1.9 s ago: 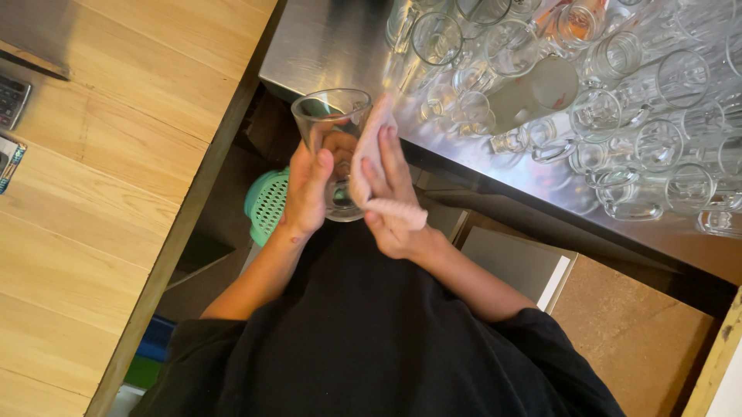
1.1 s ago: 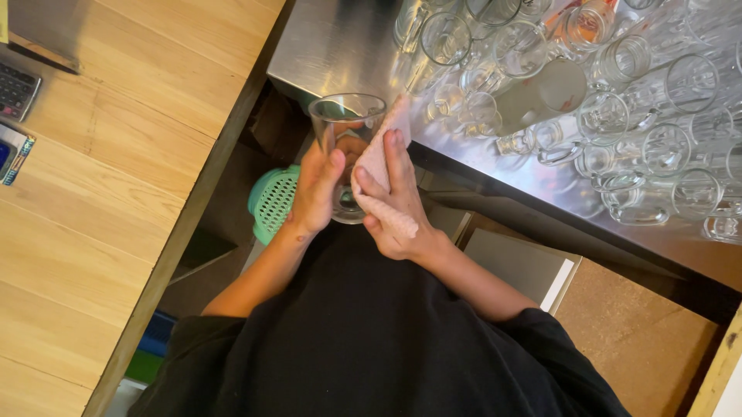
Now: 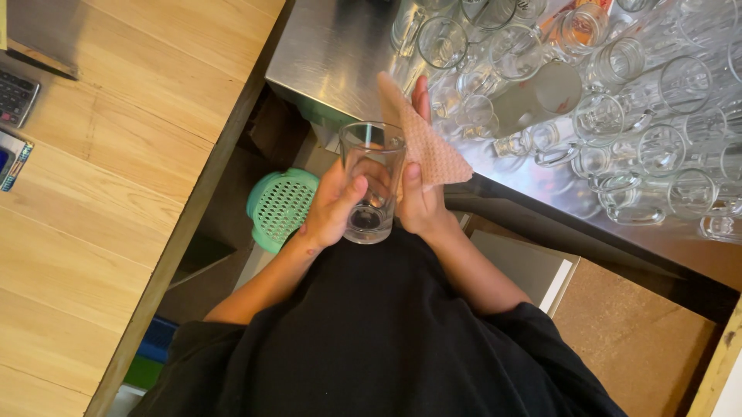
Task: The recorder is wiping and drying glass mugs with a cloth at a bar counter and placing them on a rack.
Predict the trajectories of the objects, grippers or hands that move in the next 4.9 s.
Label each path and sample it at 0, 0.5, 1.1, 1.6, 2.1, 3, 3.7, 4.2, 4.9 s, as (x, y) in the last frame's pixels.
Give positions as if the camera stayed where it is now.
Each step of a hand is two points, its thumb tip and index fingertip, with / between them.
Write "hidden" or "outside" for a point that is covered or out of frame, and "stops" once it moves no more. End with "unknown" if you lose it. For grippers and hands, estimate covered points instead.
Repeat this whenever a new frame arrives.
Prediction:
tall clear glass mug: (371, 181) (365, 166) (363, 159) (362, 158) (380, 171) (367, 167) (352, 152) (348, 152) (357, 161)
pink cloth: (423, 145) (397, 174) (393, 172) (396, 176) (425, 165) (406, 165) (376, 172) (371, 173) (379, 160)
left hand: (361, 180)/(380, 152) (359, 157)/(372, 136) (359, 149)/(372, 131) (357, 153)/(370, 130) (367, 166)/(386, 138) (357, 158)/(378, 132) (333, 138)/(349, 111) (331, 145)/(348, 108) (348, 154)/(355, 118)
right hand: (412, 167)/(425, 95) (376, 211)/(385, 148) (371, 222)/(373, 158) (381, 215)/(386, 150) (415, 188)/(430, 116) (391, 193)/(388, 128) (360, 215)/(346, 158) (359, 215)/(346, 159) (356, 204)/(337, 154)

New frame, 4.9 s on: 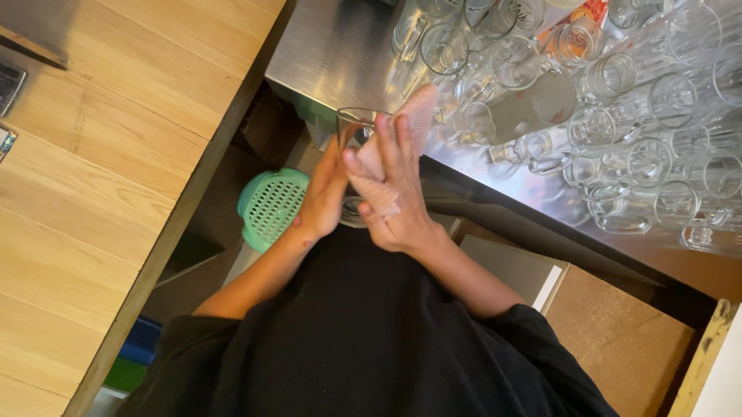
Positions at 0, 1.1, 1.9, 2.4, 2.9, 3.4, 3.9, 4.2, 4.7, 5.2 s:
tall clear glass mug: (359, 162) (352, 156) (357, 160) (363, 173) (369, 180) (358, 169) (368, 187) (360, 171) (403, 198) (476, 241)
pink cloth: (383, 162) (391, 186) (376, 186) (392, 189) (390, 199) (371, 197) (407, 190) (388, 203) (443, 206) (506, 267)
left hand: (352, 155)/(358, 119) (332, 142)/(345, 111) (340, 150)/(350, 118) (350, 159)/(360, 130) (355, 169)/(362, 138) (344, 157)/(349, 127) (360, 174)/(368, 145) (347, 160)/(354, 130) (398, 183)/(413, 157) (476, 247)/(505, 230)
right hand: (359, 205)/(341, 155) (391, 219)/(393, 159) (360, 206)/(379, 196) (376, 182)/(386, 175) (367, 185)/(374, 172) (351, 216)/(359, 205) (404, 157)/(413, 164) (379, 193)/(384, 190) (472, 193)/(469, 176) (567, 307)/(555, 289)

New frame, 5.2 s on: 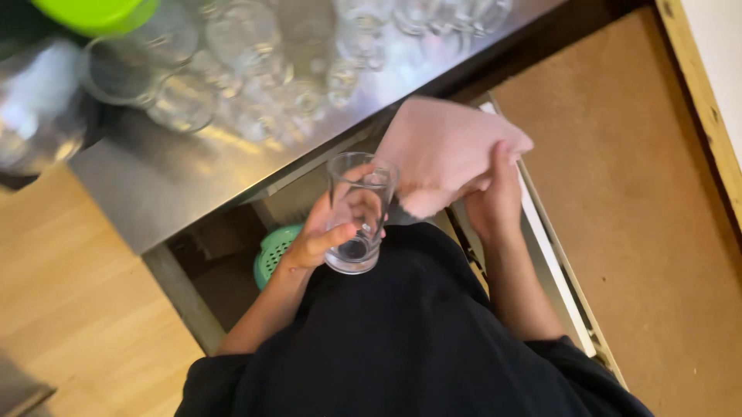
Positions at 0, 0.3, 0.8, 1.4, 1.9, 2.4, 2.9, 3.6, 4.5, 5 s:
tall clear glass mug: (357, 212) (437, 194) (547, 170) (431, 303) outside outside outside outside outside outside
pink cloth: (443, 148) (568, 140) (568, 133) (568, 133) hidden hidden hidden hidden hidden hidden
left hand: (352, 229)/(376, 165) (437, 209)/(449, 148) (563, 191)/(541, 127) (468, 334)/(396, 325) outside outside outside outside outside outside
right hand: (499, 143)/(483, 132) (640, 182)/(647, 170) (574, 154)/(532, 149) (409, 269)/(396, 282) outside outside outside outside outside outside

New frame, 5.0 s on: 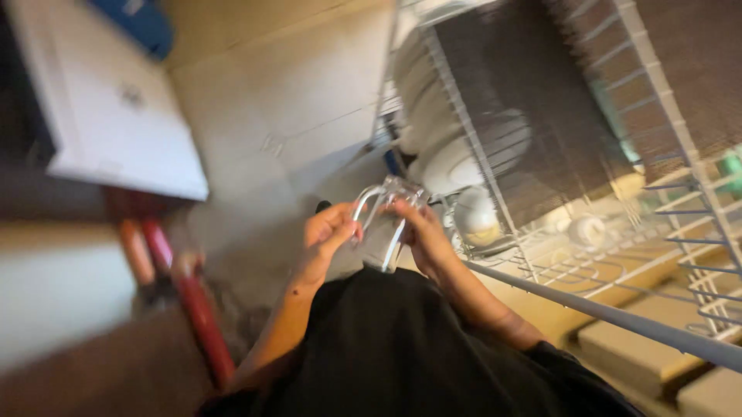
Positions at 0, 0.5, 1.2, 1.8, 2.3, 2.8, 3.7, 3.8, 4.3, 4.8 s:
tall clear glass mug: (388, 222) (367, 22) outside outside outside hidden hidden hidden hidden hidden
left hand: (348, 221)/(360, 203) (346, 31)/(335, 12) outside outside outside (446, 12)/(450, 12) (386, 93)/(430, 69) (386, 129)/(433, 112) (405, 306)/(454, 304) outside
right hand: (400, 204)/(390, 198) (351, 30)/(384, 8) outside outside outside outside (400, 110)/(440, 102) (396, 150)/(436, 148) (393, 349)/(430, 370) outside

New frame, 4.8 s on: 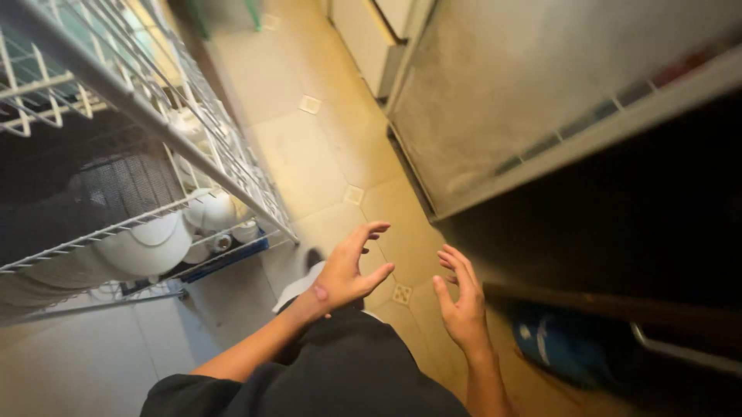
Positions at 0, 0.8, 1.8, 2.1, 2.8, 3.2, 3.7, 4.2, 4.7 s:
left hand: (391, 266)/(386, 223) (316, 26)/(304, 12) outside outside outside outside outside outside outside
right hand: (437, 278)/(442, 252) (341, 7)/outside outside outside outside outside outside outside outside

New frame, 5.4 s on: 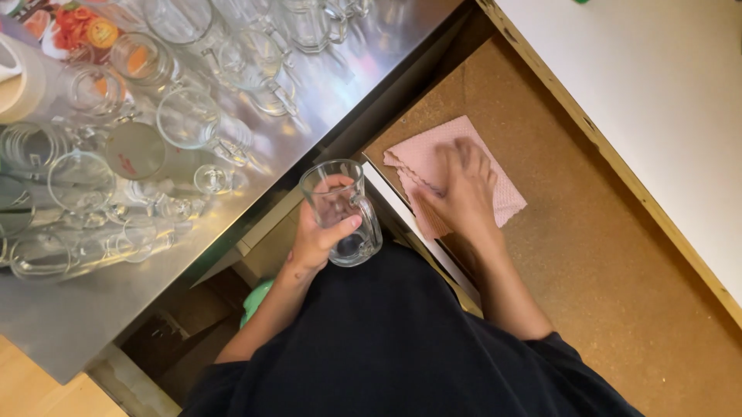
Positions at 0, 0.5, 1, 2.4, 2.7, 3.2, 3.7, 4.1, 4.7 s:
pink cloth: (452, 174) (488, 152) (374, 194) (351, 159) (347, 210) (357, 178) (355, 184) (344, 211) (370, 188)
clear glass mug with handle: (342, 213) (346, 211) (347, 218) (349, 191) (318, 165) (336, 176) (346, 186) (335, 170) (339, 171)
left hand: (360, 222)/(351, 184) (368, 227)/(355, 185) (376, 228)/(364, 175) (330, 190)/(351, 190) (293, 155)/(332, 131) (316, 172)/(334, 134) (318, 170)/(350, 138) (309, 162)/(336, 136) (311, 187)/(315, 128)
right hand: (418, 190)/(441, 149) (501, 151)/(509, 131) (388, 207)/(369, 188) (346, 197)/(344, 133) (370, 224)/(341, 192) (363, 203)/(356, 151) (358, 192)/(360, 135) (354, 223)/(368, 152) (376, 202)/(381, 130)

